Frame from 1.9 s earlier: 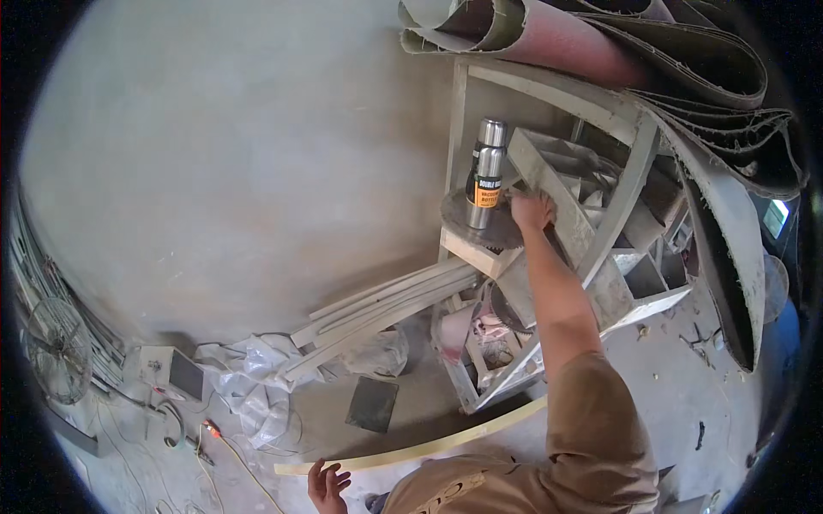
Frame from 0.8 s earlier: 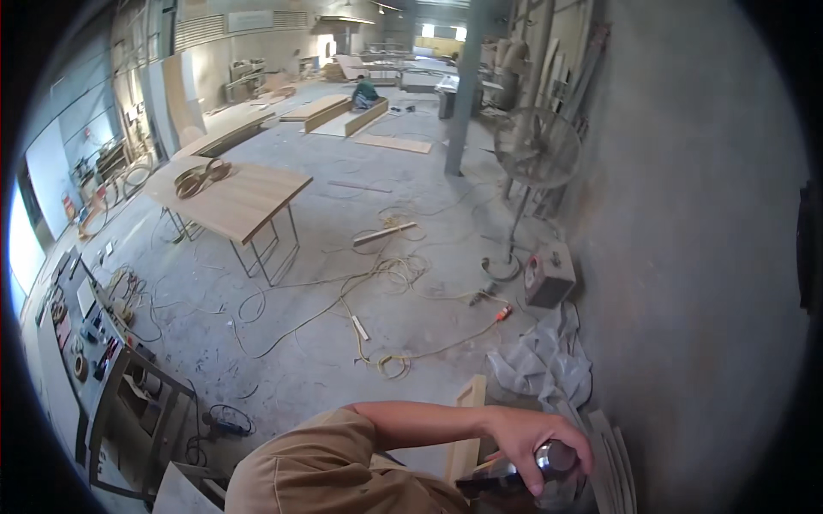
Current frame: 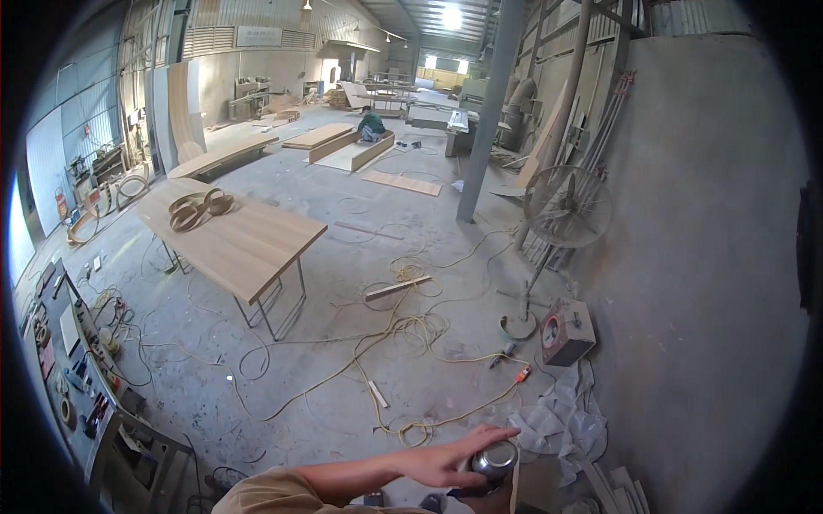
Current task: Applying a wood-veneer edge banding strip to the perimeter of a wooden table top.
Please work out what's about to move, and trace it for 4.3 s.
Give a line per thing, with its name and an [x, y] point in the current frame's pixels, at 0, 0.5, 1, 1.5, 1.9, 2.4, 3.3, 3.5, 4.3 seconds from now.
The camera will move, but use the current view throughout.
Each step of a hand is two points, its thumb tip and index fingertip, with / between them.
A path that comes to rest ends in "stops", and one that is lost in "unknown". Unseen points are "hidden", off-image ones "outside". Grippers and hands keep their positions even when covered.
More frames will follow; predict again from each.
steel thermos bottle with orange label: [486, 478] [445, 442] [437, 416] [421, 405] [431, 411] [446, 415] [448, 388] [431, 398] [445, 410]
steel thermos cup lid: [498, 459] [456, 412] [445, 378] [421, 364] [447, 353] [470, 358] [424, 361] [411, 380] [415, 384]
steel thermos screw stopper: hidden hidden hidden hidden hidden hidden [463, 359] [449, 357] [489, 391]
left hand: [489, 486]/[518, 433] [454, 438]/[467, 391] [436, 408]/[445, 364] [423, 410]/[424, 353] [439, 386]/[451, 356] [465, 393]/[471, 356] [431, 357]/[427, 358] [402, 374]/[428, 384] [408, 375]/[419, 379]
right hand: [502, 471]/[476, 463] [431, 457]/[439, 426] [424, 437]/[426, 389] [410, 420]/[405, 369] [422, 431]/[411, 391] [440, 438]/[420, 395] [444, 398]/[435, 375] [438, 375]/[420, 357] [488, 418]/[472, 375]

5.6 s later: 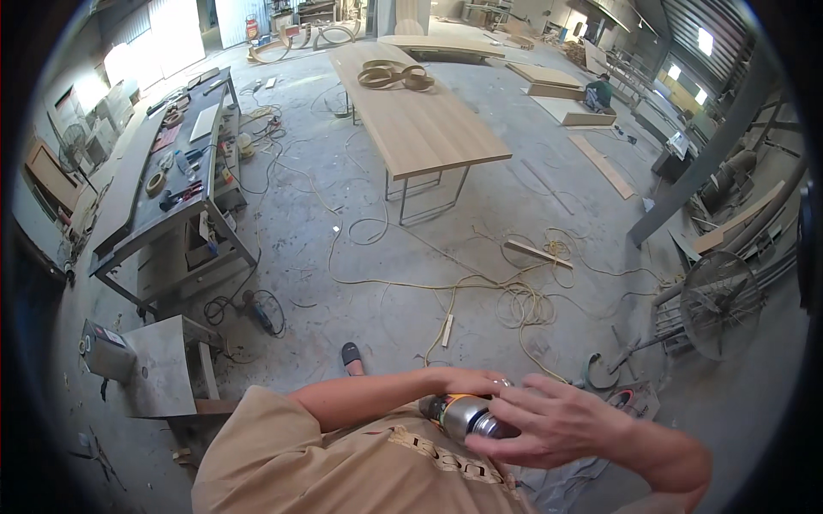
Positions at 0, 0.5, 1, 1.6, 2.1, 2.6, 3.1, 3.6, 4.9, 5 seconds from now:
steel thermos bottle with orange label: [455, 414] [446, 416] [442, 407] [427, 404] [423, 411] [436, 396] [558, 415] [630, 421] [719, 423] [719, 422]
steel thermos cup lid: [502, 385] [497, 388] [495, 384] [478, 378] [471, 378] [468, 366] [431, 334] [410, 348] stops
steel thermos screw stopper: [495, 430] [488, 444] [481, 429] [535, 389] [488, 378] [478, 366] [441, 327] [418, 342] [428, 341] [428, 342]
left hand: [510, 398]/[520, 401] [501, 393]/[506, 397] [496, 400]/[506, 397] [487, 354]/[469, 392] [481, 347]/[482, 383] [477, 343]/[479, 377] [429, 305]/[444, 340] [405, 322]/[421, 351] [421, 322]/[432, 349] [421, 322]/[433, 348]
right hand: [498, 450]/[480, 435] [467, 464]/[499, 422] [479, 450]/[493, 415] [524, 414]/[543, 380] [477, 398]/[508, 382] [418, 434]/[463, 378] [511, 435]/[595, 389] [591, 443]/[643, 426] unknown

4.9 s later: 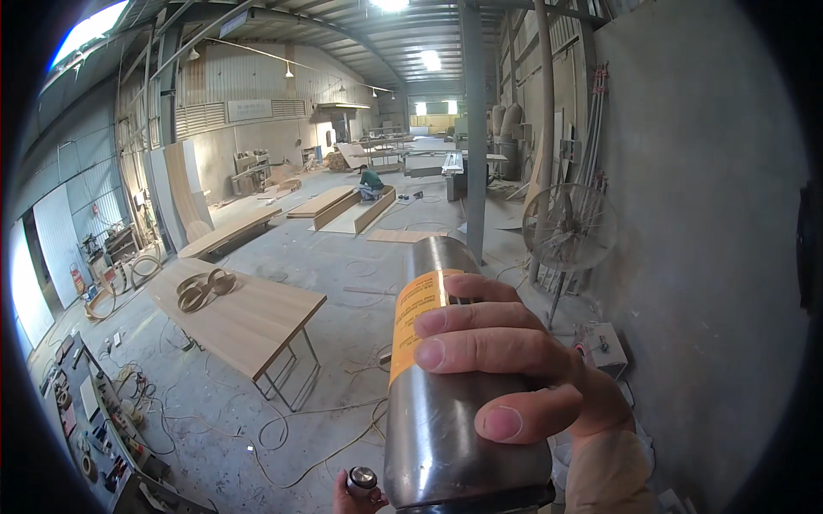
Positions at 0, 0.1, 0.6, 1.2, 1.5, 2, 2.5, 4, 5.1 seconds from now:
steel thermos bottle with orange label: [457, 379] [457, 378] [462, 373] [470, 362] [464, 357] [461, 353] [435, 403] [259, 486] [266, 475]
steel thermos cup lid: [360, 488] [361, 489] [361, 486] [363, 484] [362, 484] [363, 483] [341, 464] [326, 462] [340, 456]
steel thermos screw stopper: [363, 478] [363, 478] [363, 477] [365, 475] [365, 473] [366, 473] [333, 450] [333, 453] [218, 426]
left hand: [344, 470]/[371, 480] [344, 470]/[371, 479] [346, 469]/[371, 478] [347, 467]/[374, 475] [345, 466]/[372, 474] [346, 465]/[372, 473] [332, 464]/[346, 453] [325, 481]/[351, 456] [327, 477]/[358, 462]
right hand: [442, 419]/[479, 426] [440, 419]/[478, 424] [444, 413]/[487, 422] [451, 408]/[496, 413] [450, 403]/[488, 405] [448, 395]/[484, 394] [427, 441]/[416, 358] [327, 465]/[343, 441] [211, 449]/[197, 423]

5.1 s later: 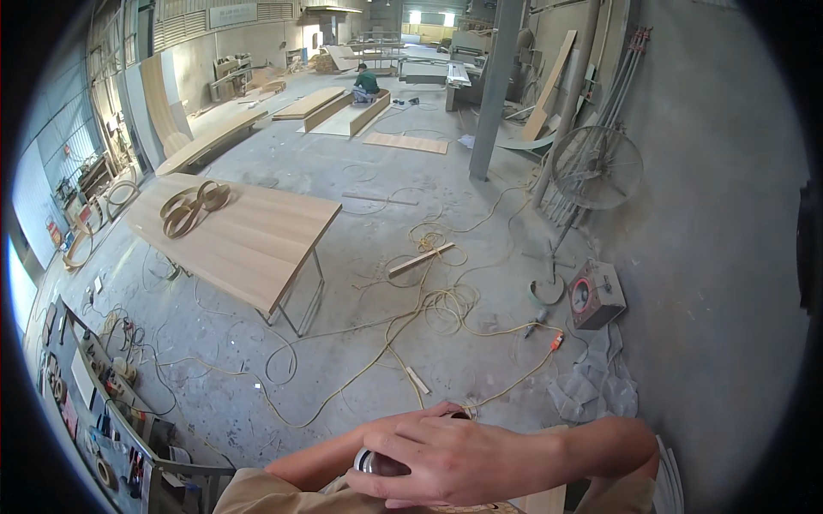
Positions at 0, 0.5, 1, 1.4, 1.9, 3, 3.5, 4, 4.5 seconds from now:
steel thermos bottle with orange label: [368, 463] [371, 460] [383, 466] [383, 464] [384, 463] [385, 467] [385, 464] [387, 470] [382, 463]
steel thermos screw stopper: [388, 465] [392, 471] [386, 486] [380, 492] [387, 485] [385, 492] [388, 491] [386, 501] [395, 500]
right hand: [390, 501]/[357, 479] outside/[386, 501] [406, 508]/[407, 473] outside outside [425, 512]/[410, 487] [412, 513]/[385, 484] outside/[393, 496] outside/[384, 512]

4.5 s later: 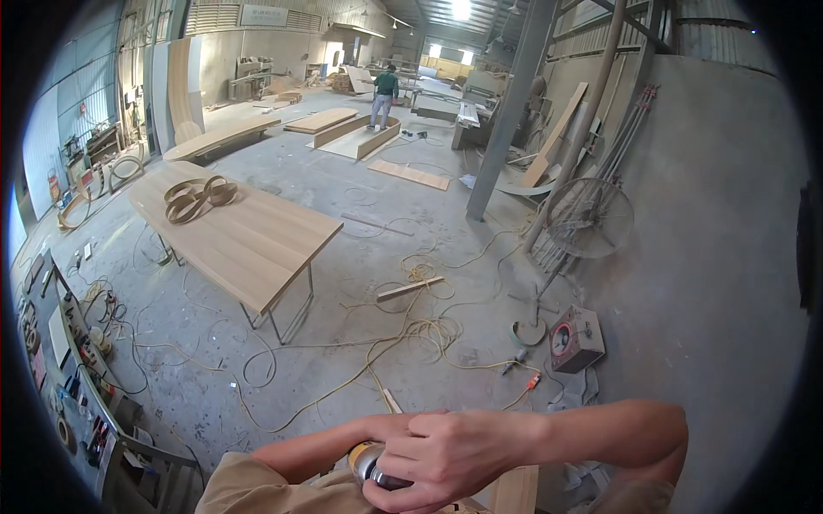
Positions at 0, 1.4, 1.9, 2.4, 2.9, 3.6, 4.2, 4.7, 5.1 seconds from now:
steel thermos bottle with orange label: [366, 460] [376, 462] [372, 462] [369, 463] [379, 468] outside hidden hidden hidden
steel thermos cup lid: hidden [464, 412] [449, 430] [420, 461] [433, 461] outside hidden hidden hidden
steel thermos screw stopper: [392, 477] [419, 465] hidden hidden hidden hidden hidden hidden hidden
left hand: [443, 440]/[463, 430] [427, 400]/[441, 409] [430, 414]/[440, 425] [422, 418]/[437, 433] [434, 424]/[446, 443] [444, 469]/[450, 476] [543, 456]/[542, 450] [422, 461]/[414, 450] [419, 469]/[412, 457]
right hand: [407, 513]/[383, 487] [453, 437]/[471, 396] [438, 496]/[403, 468] outside/[411, 437] [439, 497]/[429, 453] [427, 486]/[463, 435] unknown

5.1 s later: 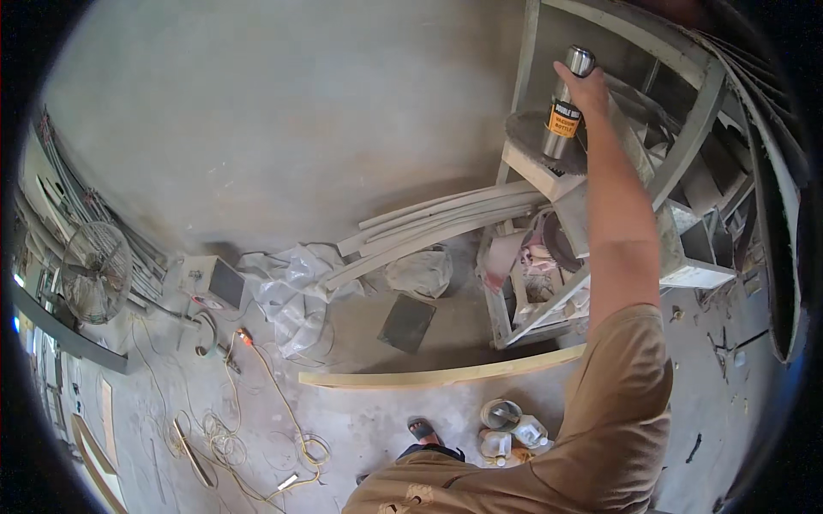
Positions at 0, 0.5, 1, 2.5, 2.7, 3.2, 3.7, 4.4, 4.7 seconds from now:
steel thermos bottle with orange label: [563, 120] [584, 125] hidden hidden hidden hidden hidden hidden hidden
left hand: outside [329, 502]/[322, 502] outside outside outside unknown
right hand: [555, 65]/[590, 72] [588, 111]/[596, 105] [369, 438]/[365, 431] outside outside outside unknown

